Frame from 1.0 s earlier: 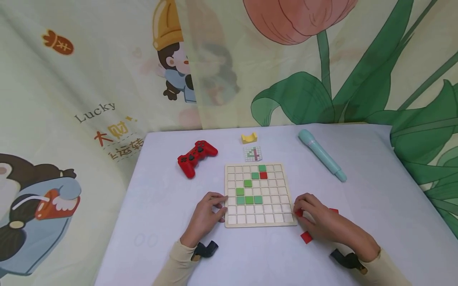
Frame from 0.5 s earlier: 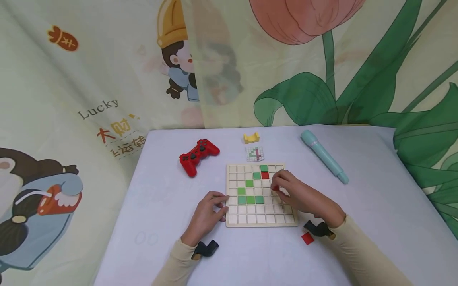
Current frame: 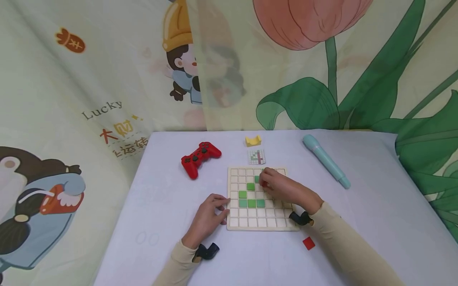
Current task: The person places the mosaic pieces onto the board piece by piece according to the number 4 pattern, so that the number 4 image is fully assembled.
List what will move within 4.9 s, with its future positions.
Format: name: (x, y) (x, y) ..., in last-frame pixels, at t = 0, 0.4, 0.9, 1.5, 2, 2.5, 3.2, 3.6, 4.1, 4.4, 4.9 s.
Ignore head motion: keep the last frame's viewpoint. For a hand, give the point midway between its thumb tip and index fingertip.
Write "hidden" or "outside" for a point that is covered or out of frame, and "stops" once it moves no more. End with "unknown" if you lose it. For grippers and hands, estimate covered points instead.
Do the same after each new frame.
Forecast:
red square mosaic tile: (308, 243) (308, 243) (308, 243) (308, 243) (308, 243) (309, 242) (290, 218) (271, 196) (267, 194) stops
right hand: (262, 190) (263, 192) (265, 193) (270, 192) (299, 236) (303, 250) (287, 226) (268, 202) (263, 198) (263, 197) (266, 200)

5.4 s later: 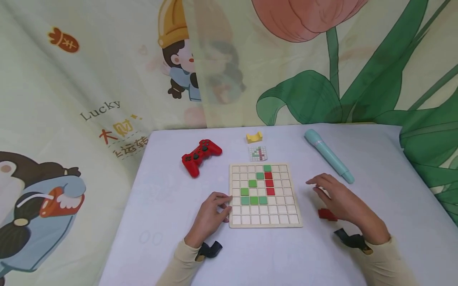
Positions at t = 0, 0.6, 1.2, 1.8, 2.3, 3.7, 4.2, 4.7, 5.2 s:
red square mosaic tile: (341, 215) (340, 215) (344, 215) (300, 195) (269, 194) (271, 198) stops
right hand: (309, 191) (337, 219) (338, 218) (296, 201) (265, 199) (269, 205) (315, 194) (322, 217) (316, 214)

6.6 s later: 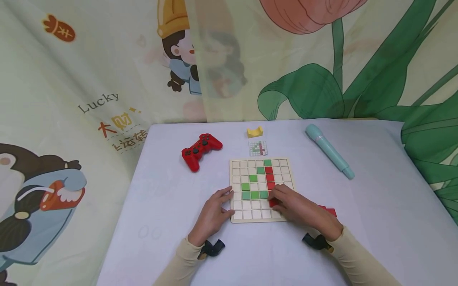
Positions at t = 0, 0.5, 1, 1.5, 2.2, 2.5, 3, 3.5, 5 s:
red square mosaic tile: (332, 212) (332, 212) (332, 212) (332, 212) (332, 211) (321, 205) (290, 201) (274, 214) (276, 213)
right hand: (269, 208) (271, 209) (291, 194) (326, 212) (326, 214) (316, 208) (287, 206) (269, 219) (308, 201)

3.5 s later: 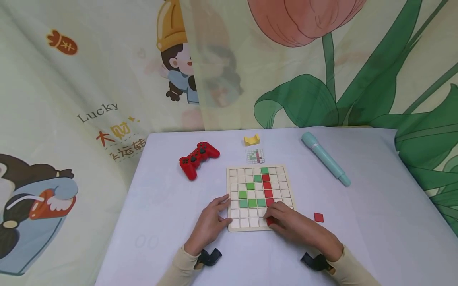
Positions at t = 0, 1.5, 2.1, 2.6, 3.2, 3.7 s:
red square mosaic tile: (318, 217) (318, 217) (319, 215) (313, 215) (278, 200) (278, 201)
right hand: (266, 227) (304, 208) (315, 218) (310, 217) (275, 204) (275, 205)

